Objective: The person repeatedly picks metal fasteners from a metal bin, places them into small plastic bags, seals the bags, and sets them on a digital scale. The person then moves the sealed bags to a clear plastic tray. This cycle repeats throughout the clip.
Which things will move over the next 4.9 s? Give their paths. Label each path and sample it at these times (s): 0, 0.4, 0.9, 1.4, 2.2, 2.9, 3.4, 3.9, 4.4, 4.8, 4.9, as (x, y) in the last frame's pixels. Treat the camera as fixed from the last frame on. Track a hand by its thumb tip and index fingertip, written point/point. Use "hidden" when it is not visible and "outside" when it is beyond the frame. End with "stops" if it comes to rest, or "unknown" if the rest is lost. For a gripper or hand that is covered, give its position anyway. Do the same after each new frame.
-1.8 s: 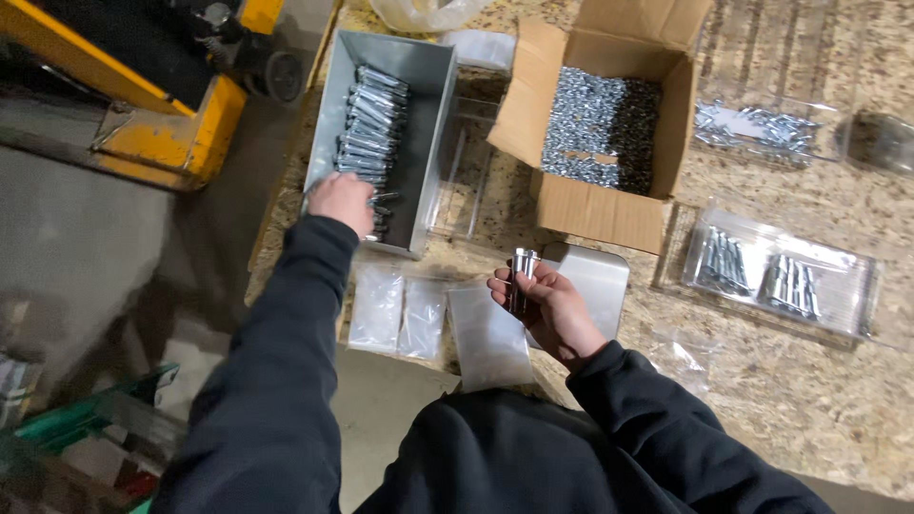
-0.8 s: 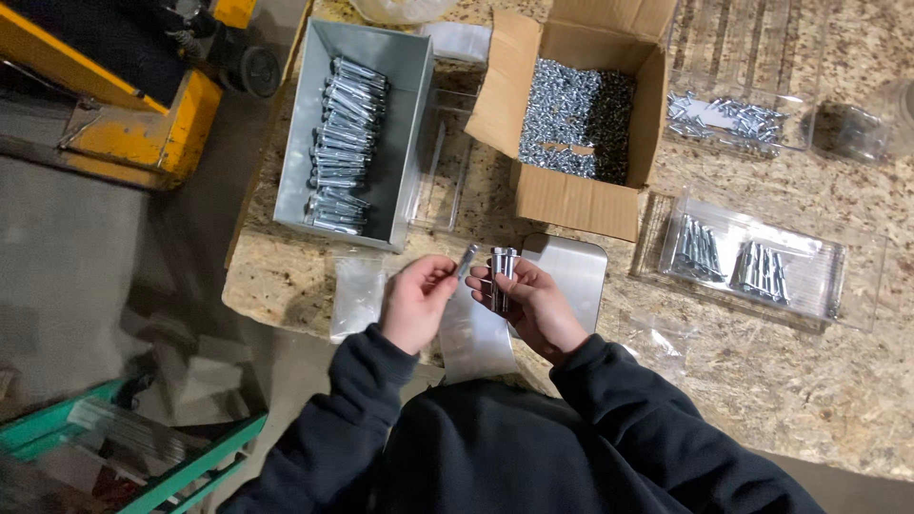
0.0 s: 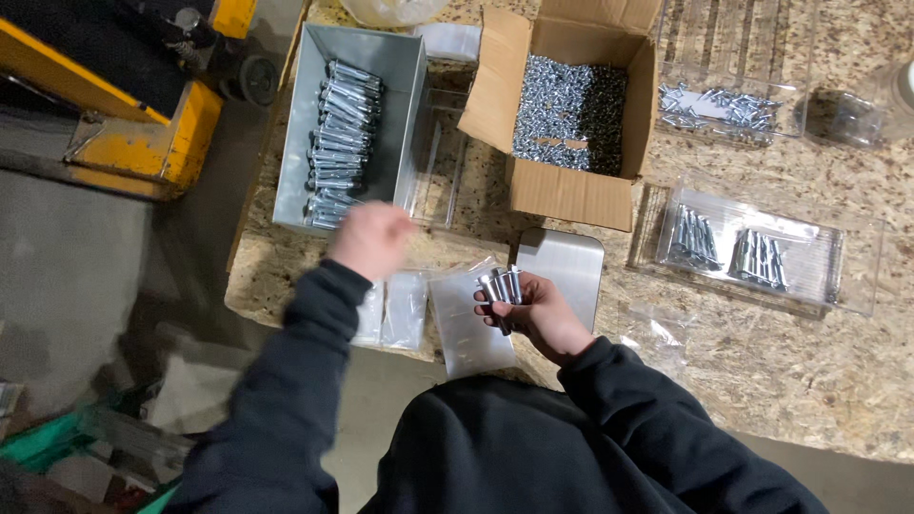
bunch of long steel bolts: (501, 293) (541, 286) (573, 273) (580, 314) (842, 365) outside outside (889, 372) outside stops
long steel bolt: hidden hidden (344, 215) (513, 292) hidden hidden hidden hidden hidden hidden hidden
long steel bolt: hidden hidden hidden hidden hidden hidden hidden hidden (890, 348) (817, 337) (816, 341)
left hand: (412, 226)/(408, 230) (326, 216)/(320, 214) (346, 223)/(352, 212) (517, 299)/(512, 280) (570, 328)/(574, 313) (577, 345)/(584, 333) (597, 350)/(605, 338) (630, 325)/(639, 313) (636, 324)/(631, 321) (645, 325)/(646, 320) (646, 323)/(645, 320)
right hand: (487, 304)/(490, 293) (506, 298)/(511, 290) (515, 287)/(520, 278) (518, 322)/(522, 309) (715, 353)/(737, 349) (760, 340)/(743, 316) (781, 375)/(757, 329) (756, 346)/(751, 333) (751, 322)/(745, 318) (698, 316)/(705, 309) (692, 320)/(702, 311)

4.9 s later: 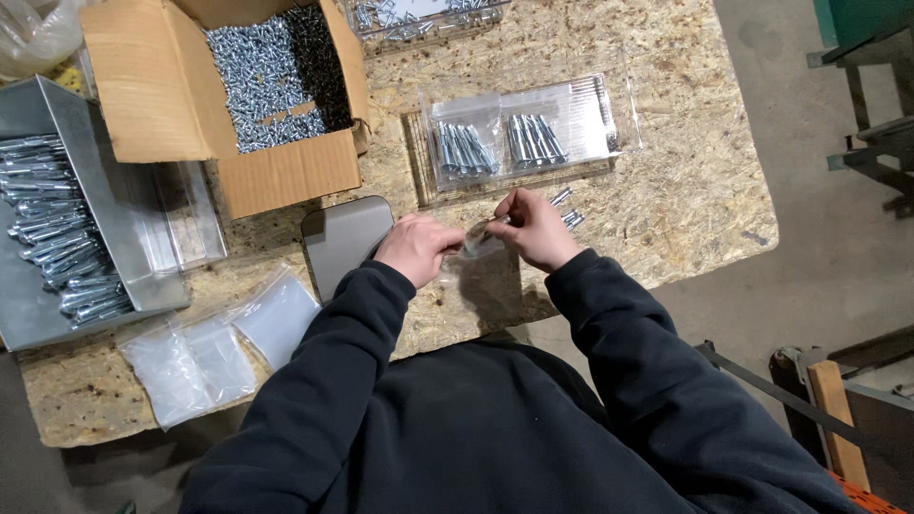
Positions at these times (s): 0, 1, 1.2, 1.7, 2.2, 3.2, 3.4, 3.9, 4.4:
bunch of long steel bolts: (567, 213) (567, 213) (567, 213) (545, 220) (568, 224) (568, 224) (550, 234) (542, 226) (569, 220)
long steel bolt: (483, 236) (473, 281) (454, 272) stops
small clear zip bag: (478, 264) (468, 283) (470, 279) (465, 279) (466, 276) (461, 278) (458, 275) stops
left hand: (455, 253)/(453, 250) (485, 247)/(484, 238) (480, 243)/(484, 236) (471, 234)/(468, 232) (470, 234)/(470, 230) (460, 236)/(458, 231) (460, 234)/(458, 231) (455, 230)/(455, 228) (454, 229)/(456, 227)
right hand: (487, 231)/(496, 217) (490, 288)/(491, 277) (531, 267)/(522, 241) (569, 205)/(558, 204) (509, 233)/(505, 235) (492, 261)/(485, 255) (576, 231)/(560, 218) (567, 219)/(561, 208) (502, 218)/(503, 220)

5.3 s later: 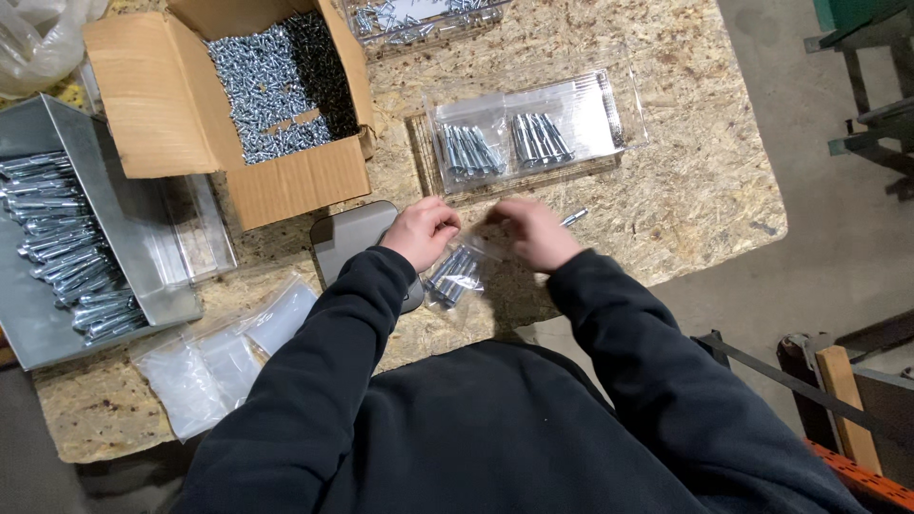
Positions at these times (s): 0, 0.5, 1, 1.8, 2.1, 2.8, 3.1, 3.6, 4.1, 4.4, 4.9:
bunch of long steel bolts: (573, 218) (542, 230) hidden hidden hidden hidden hidden hidden hidden hidden hidden
right hand: (523, 240)/(494, 228) (571, 235)/(558, 217) (503, 251)/(498, 243) (498, 263)/(493, 256) (488, 269)/(497, 261) (496, 264)/(507, 240) (507, 246)/(514, 226) (472, 238)/(476, 233) (478, 236)/(481, 234) stops

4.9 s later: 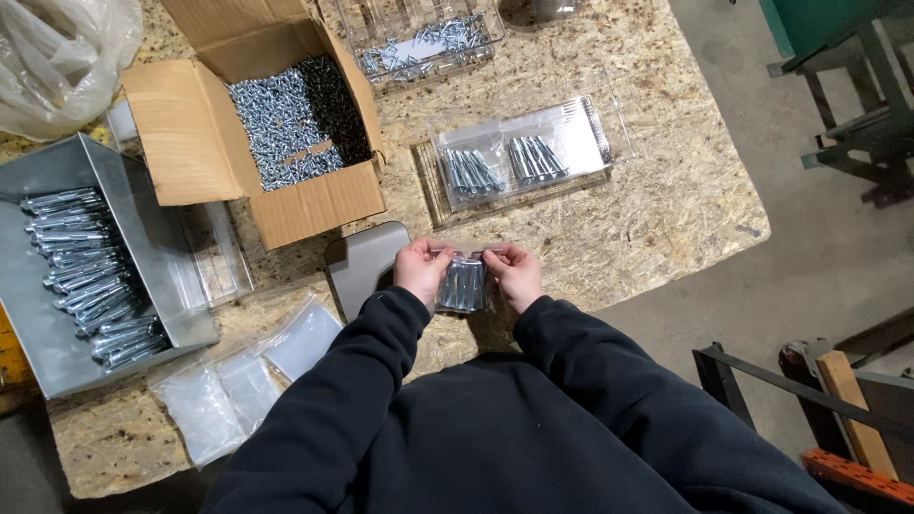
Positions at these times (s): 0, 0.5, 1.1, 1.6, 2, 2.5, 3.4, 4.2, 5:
small clear zip bag: (463, 280) (464, 282) (462, 282) (462, 286) (461, 287) (459, 285) (473, 276) (478, 271) (379, 264)
left hand: (452, 250)/(450, 249) (453, 252)/(453, 247) (464, 254)/(464, 248) (467, 262)/(468, 256) (466, 260)/(466, 256) (463, 256)/(463, 254) (457, 247)/(459, 241) (479, 273)/(464, 239) (366, 272)/(345, 270)
right hand: (483, 248)/(486, 245) (481, 251)/(483, 248) (470, 254)/(474, 249) (467, 261)/(471, 255) (471, 256)/(471, 254) (473, 248)/(469, 249) (495, 236)/(490, 238) (505, 237)/(493, 237) (376, 226)/(379, 224)

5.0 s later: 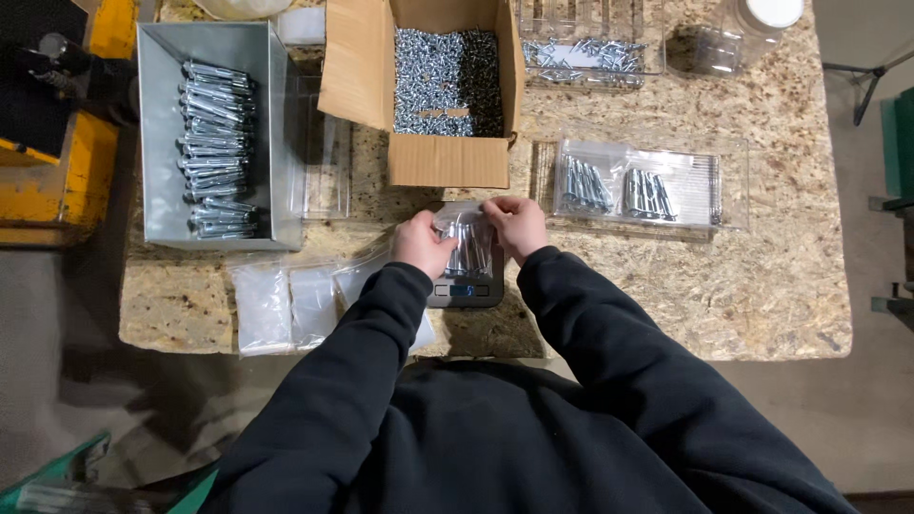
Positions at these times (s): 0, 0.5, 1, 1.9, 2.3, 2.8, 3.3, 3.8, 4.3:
small clear zip bag: (467, 243) (458, 244) (458, 244) (459, 242) (474, 249) (650, 199) (652, 184) stops
left hand: (456, 245)/(437, 236) (396, 284)/(388, 263) (399, 293)/(395, 277) (439, 239)/(416, 223) (454, 249)/(454, 240) (617, 187)/(617, 173) (631, 180)/(625, 161) (624, 204)/(627, 201) (616, 205)/(609, 170)
right hand: (478, 207)/(480, 207) (544, 269)/(553, 234) (528, 279)/(538, 255) (473, 229)/(481, 233) (504, 235)/(505, 244) (679, 179)/(685, 189) (676, 183)/(689, 171) (663, 196)/(662, 179) (644, 203)/(639, 155)

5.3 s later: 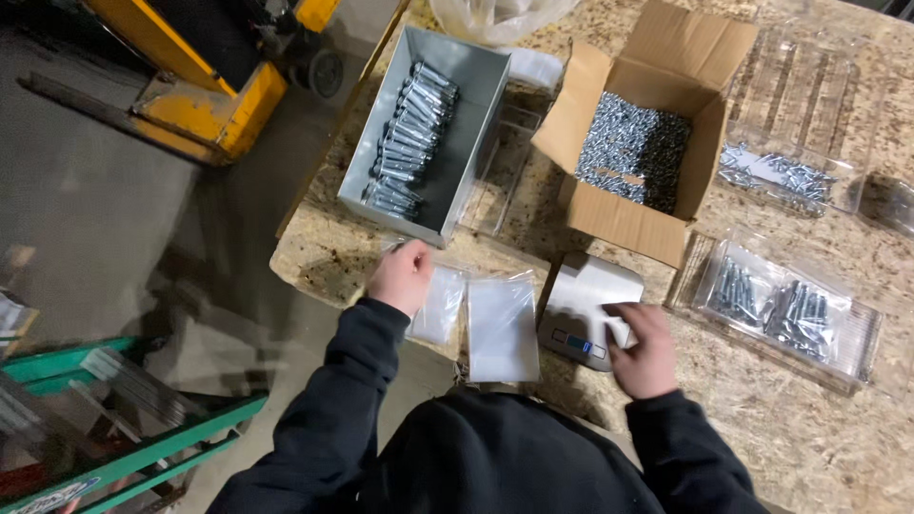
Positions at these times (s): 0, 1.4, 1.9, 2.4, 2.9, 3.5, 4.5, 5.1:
small clear zip bag: hidden (500, 324) (509, 288) (533, 314) (639, 384) (702, 412) (690, 378) hidden
left hand: (426, 259)/(430, 260) (499, 296)/(497, 290) (489, 243)/(499, 236) (503, 275)/(504, 262) (649, 400)/(661, 372) (711, 388)/(702, 394) (691, 348)/(682, 344) (481, 244)/(481, 251)
right hand: (605, 330)/(604, 310) (503, 365)/(514, 346) (505, 361)/(515, 341) (561, 335)/(561, 338) (646, 366)/(646, 378) (704, 388)/(696, 406) (704, 398)/(728, 389) (678, 382)/(685, 378)

